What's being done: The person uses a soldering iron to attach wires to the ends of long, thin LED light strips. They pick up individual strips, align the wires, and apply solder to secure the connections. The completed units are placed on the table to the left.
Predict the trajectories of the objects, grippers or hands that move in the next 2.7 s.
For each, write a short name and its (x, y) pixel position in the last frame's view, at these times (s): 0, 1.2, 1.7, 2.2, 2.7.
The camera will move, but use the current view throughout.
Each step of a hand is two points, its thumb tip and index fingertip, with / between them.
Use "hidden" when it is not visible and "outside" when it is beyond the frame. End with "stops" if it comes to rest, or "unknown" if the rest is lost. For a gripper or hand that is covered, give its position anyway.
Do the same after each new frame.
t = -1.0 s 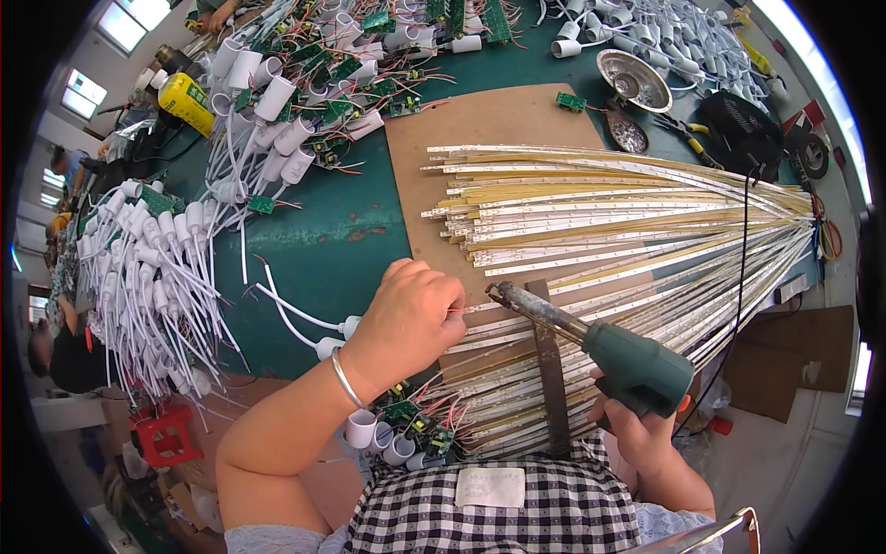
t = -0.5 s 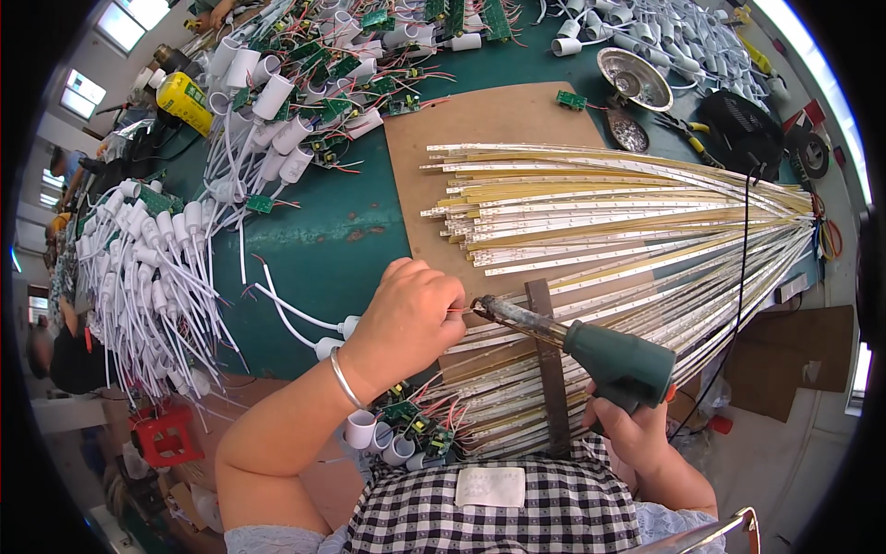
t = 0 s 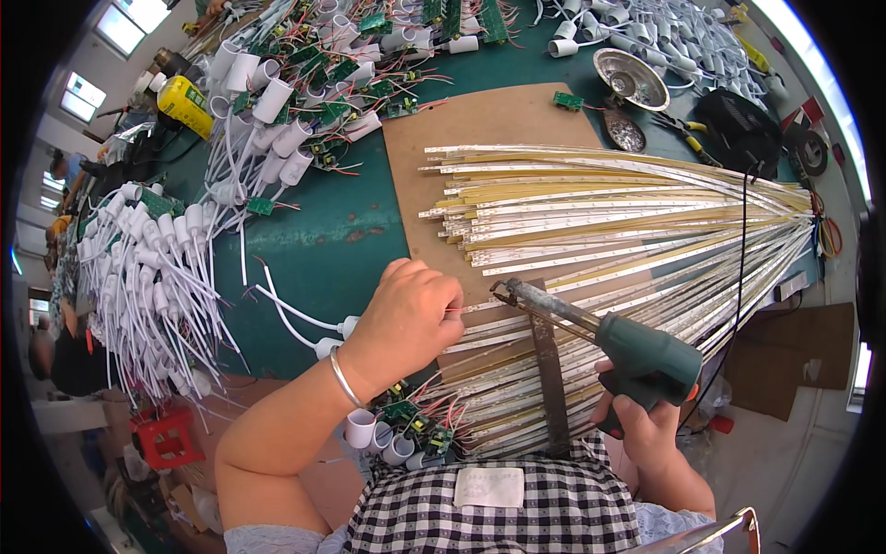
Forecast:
green soldering gun: (630, 349) (612, 360) (613, 360) (591, 378) (589, 376)
right hand: (616, 399)/(621, 346) (605, 409)/(609, 357) (606, 410)/(607, 363) (579, 425)/(577, 398) (580, 422)/(576, 398)

